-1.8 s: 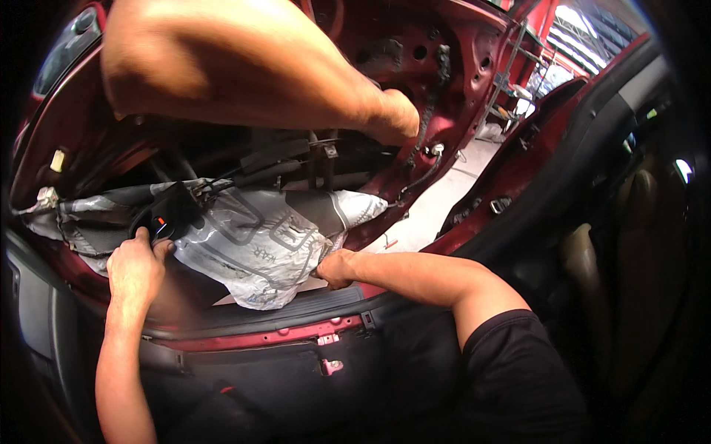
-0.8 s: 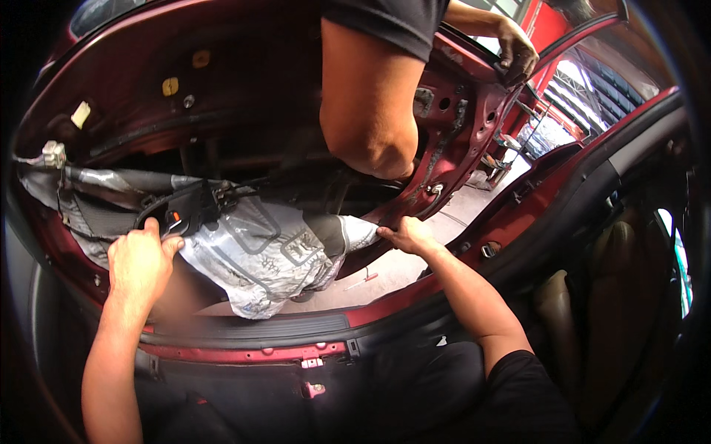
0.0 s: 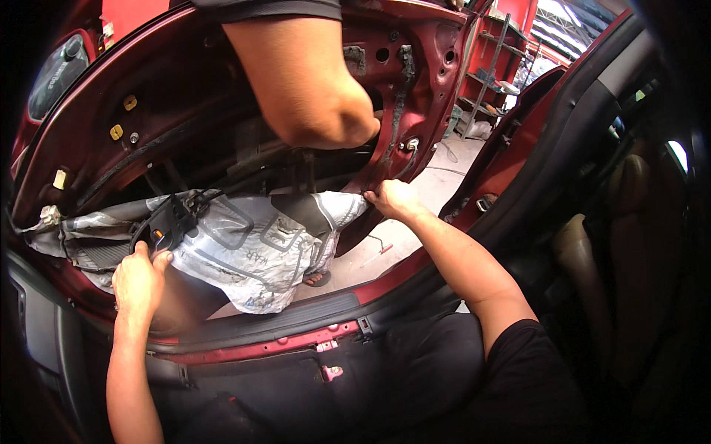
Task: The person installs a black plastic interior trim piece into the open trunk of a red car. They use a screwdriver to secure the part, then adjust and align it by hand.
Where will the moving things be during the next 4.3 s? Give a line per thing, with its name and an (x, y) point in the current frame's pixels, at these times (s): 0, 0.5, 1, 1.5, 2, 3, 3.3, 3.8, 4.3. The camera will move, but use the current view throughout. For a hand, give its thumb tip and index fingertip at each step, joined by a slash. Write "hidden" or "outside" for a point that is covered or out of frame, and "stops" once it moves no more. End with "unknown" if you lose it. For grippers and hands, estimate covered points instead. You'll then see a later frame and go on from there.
left hand: (166, 256)/(145, 257) (169, 253)/(147, 255) (173, 251)/(150, 257) (177, 245)/(153, 252) (171, 245)/(153, 251) (172, 249)/(156, 252) (172, 250)/(159, 253) (171, 256)/(151, 239) (162, 254)/(151, 269)
right hand: (367, 196)/(385, 200) (368, 192)/(385, 198) (370, 189)/(388, 201) (306, 228)/(321, 223) (195, 228)/(185, 196) (190, 239)/(167, 194) stops

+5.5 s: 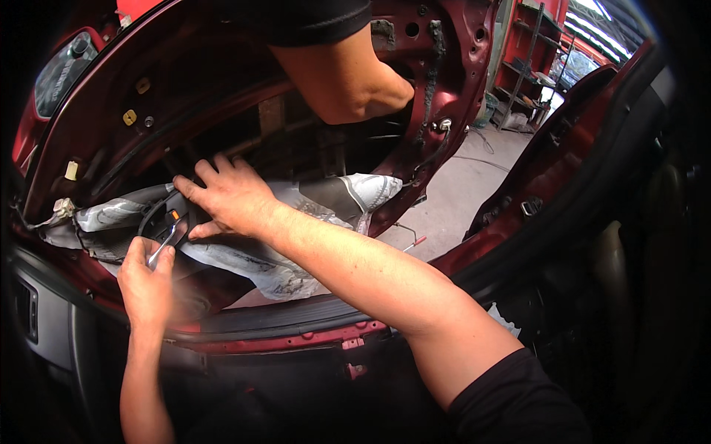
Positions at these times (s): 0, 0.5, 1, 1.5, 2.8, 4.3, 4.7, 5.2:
left hand: (165, 250)/(155, 254) (167, 257)/(161, 253) (170, 248)/(159, 252) (170, 247)/(142, 235) (174, 235)/(155, 249) (171, 250)/(154, 249) (168, 242)/(155, 248) (166, 241)/(149, 246)
right hand: (197, 241)/(183, 181) (203, 235)/(190, 175) (204, 229)/(186, 174) (202, 226)/(196, 178) (197, 225)/(207, 170) (191, 233)/(189, 170) stops

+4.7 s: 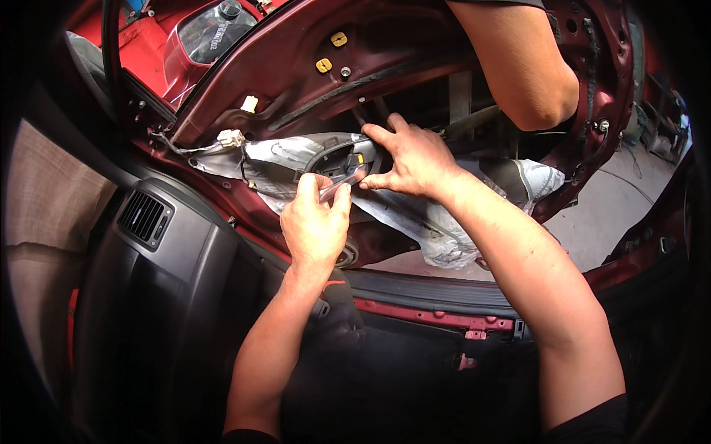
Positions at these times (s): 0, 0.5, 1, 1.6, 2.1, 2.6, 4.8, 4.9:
left hand: (343, 188)/(327, 191) (340, 187)/(320, 188) (341, 188)/(322, 192) (343, 188)/(322, 190) (337, 186)/(318, 191) (335, 186)/(316, 193) stops

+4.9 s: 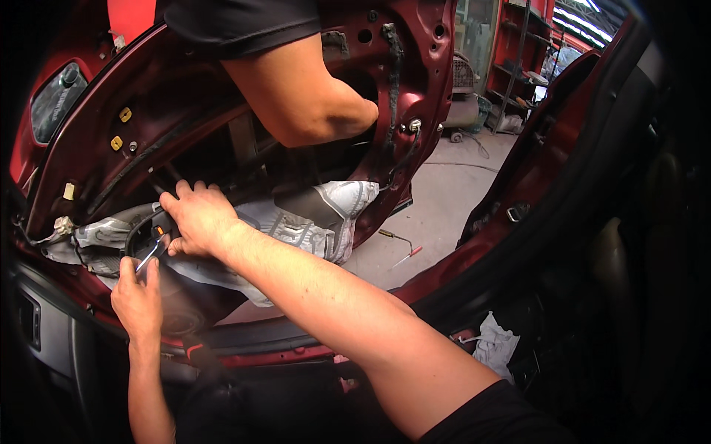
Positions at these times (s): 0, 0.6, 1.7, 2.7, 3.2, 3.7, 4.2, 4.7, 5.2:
left hand: (151, 261)/(137, 267) (150, 256)/(136, 263) (162, 257)/(150, 272) (164, 257)/(162, 247) (163, 255)/(161, 240) (163, 255)/(162, 240) (158, 254)/(151, 250) (161, 255)/(153, 265) (162, 255)/(153, 268)

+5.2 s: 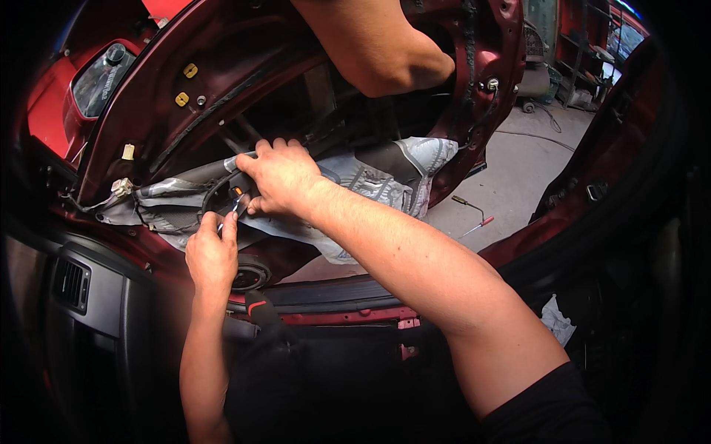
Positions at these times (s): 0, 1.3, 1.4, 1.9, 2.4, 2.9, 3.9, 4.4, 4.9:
left hand: (232, 213)/(221, 227) (236, 214)/(222, 226) (235, 214)/(222, 227) (236, 213)/(222, 231) (237, 213)/(224, 232) (238, 213)/(222, 231) (238, 212)/(209, 212) stops

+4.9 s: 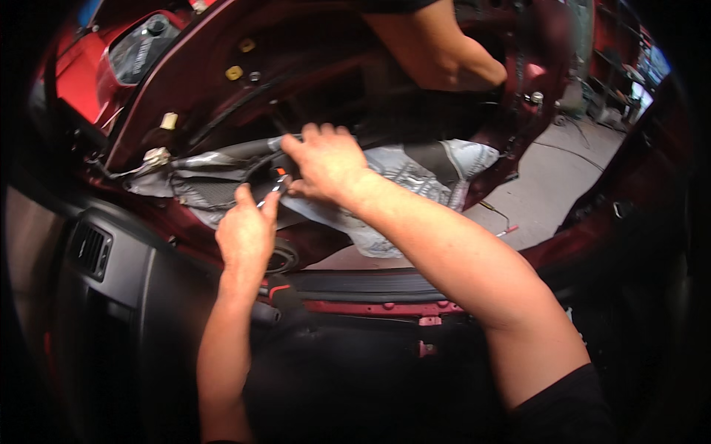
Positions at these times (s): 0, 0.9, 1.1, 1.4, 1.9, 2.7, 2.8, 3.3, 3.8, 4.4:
left hand: (273, 194)/(243, 190) (282, 192)/(253, 200) (285, 192)/(260, 201) (286, 192)/(266, 205) (287, 192)/(271, 209) (283, 191)/(263, 208) (286, 189)/(264, 208) (283, 188)/(258, 208) (284, 187)/(257, 203) (286, 189)/(251, 192)

